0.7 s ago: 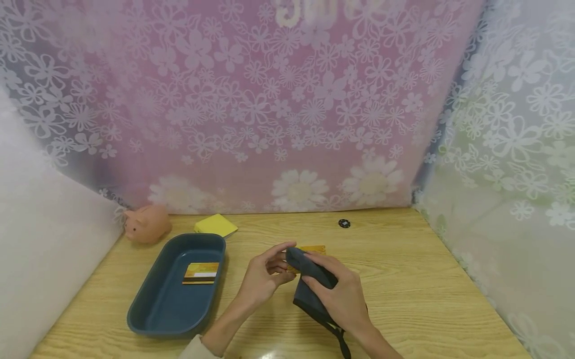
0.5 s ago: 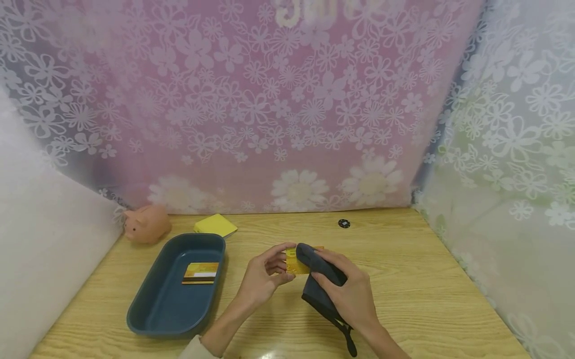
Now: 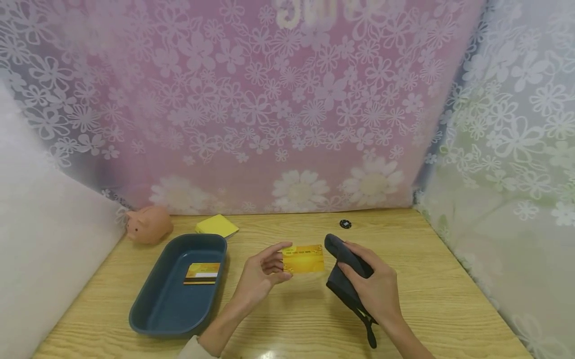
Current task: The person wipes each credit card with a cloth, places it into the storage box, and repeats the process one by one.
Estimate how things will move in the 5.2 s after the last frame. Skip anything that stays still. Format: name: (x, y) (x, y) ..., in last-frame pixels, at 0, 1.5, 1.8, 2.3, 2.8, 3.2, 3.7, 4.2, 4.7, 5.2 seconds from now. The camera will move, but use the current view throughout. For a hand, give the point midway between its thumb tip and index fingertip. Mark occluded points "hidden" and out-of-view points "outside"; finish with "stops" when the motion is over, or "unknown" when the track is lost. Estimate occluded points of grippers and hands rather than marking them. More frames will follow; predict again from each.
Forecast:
yellow credit card: (303, 259) (308, 258) (304, 261) (302, 261) (296, 258) (293, 266) (298, 258) stops
dark gray cloth: (348, 274) (311, 289) (323, 284) (346, 276) (352, 274) (351, 274) (348, 274) (339, 276) (307, 288) (312, 285)
right hand: (346, 252) (306, 270) (318, 265) (345, 253) (352, 251) (351, 251) (348, 252) (335, 255) (302, 266) (307, 263)

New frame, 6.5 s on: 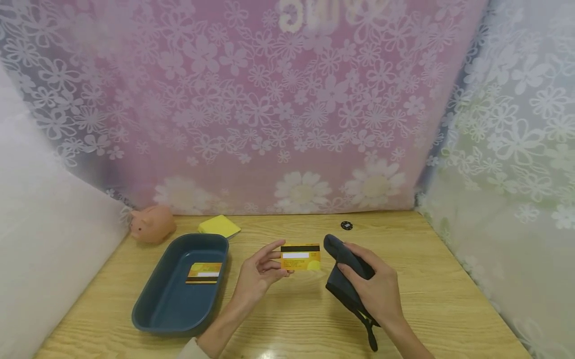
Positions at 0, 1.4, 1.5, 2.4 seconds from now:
dark gray cloth: (348, 275) (330, 281) (333, 280) (339, 280)
right hand: (346, 252) (326, 259) (330, 257) (337, 257)

